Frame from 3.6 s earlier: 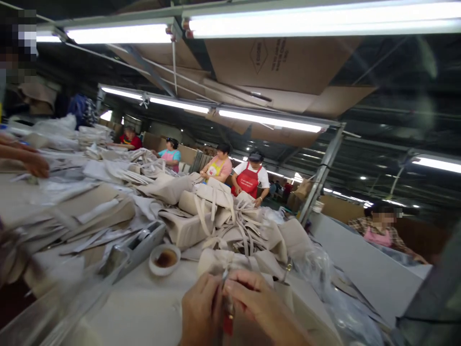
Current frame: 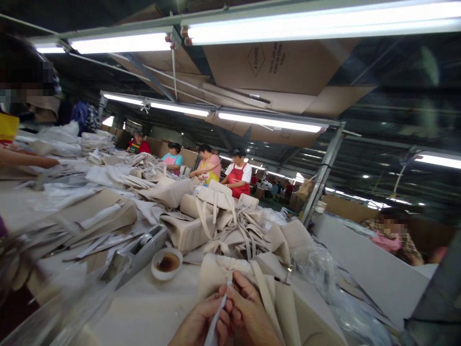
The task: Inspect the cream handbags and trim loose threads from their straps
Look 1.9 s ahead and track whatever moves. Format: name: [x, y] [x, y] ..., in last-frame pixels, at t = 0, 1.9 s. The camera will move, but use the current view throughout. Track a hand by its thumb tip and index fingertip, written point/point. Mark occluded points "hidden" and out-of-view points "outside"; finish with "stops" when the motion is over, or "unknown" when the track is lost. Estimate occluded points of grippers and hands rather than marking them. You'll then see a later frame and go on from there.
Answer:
right hand: [229, 284]/[227, 274] [267, 182]/[263, 190]

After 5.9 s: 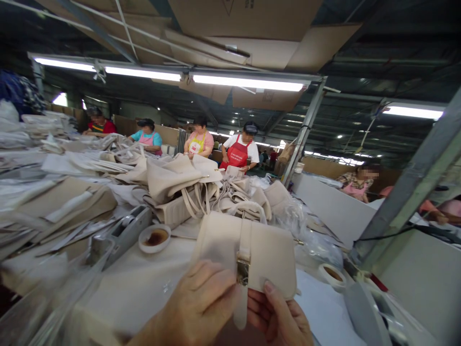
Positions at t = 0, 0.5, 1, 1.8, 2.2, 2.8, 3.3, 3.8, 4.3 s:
cream handbag with flap and gold clasp: [243, 269] [242, 270] [238, 278] [240, 276] [238, 273] [229, 284] [231, 284] [228, 287] [231, 281]
left hand: [228, 293]/[241, 291] [236, 291]/[241, 292] [211, 219]/[215, 231] [204, 289]/[224, 281] [207, 294]/[210, 306] [220, 281]/[228, 282] [223, 274]/[229, 283] [170, 253]/[180, 254] [216, 259]/[224, 269]

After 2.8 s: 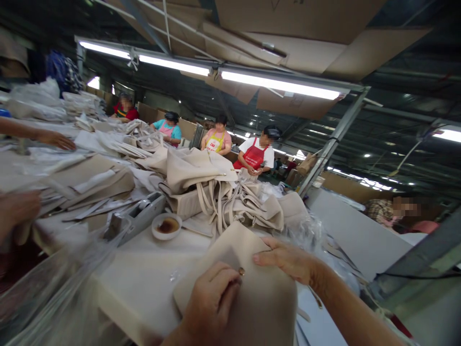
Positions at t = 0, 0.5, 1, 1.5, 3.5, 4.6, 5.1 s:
cream handbag with flap and gold clasp: [245, 288] [247, 289] [243, 291] [247, 286] [246, 294] [252, 305] [250, 289]
left hand: [235, 284]/[244, 286] [239, 276]/[242, 287] [186, 243]/[196, 246] [233, 260]/[239, 271] [144, 295]/[160, 282] [237, 271]/[223, 277] [308, 290]/[297, 302]
right hand: [255, 260]/[248, 254] [254, 257]/[250, 254] [256, 259]/[249, 250] [255, 266]/[245, 257] [250, 249]/[251, 242] [299, 330]/[278, 291] [275, 300]/[267, 283]

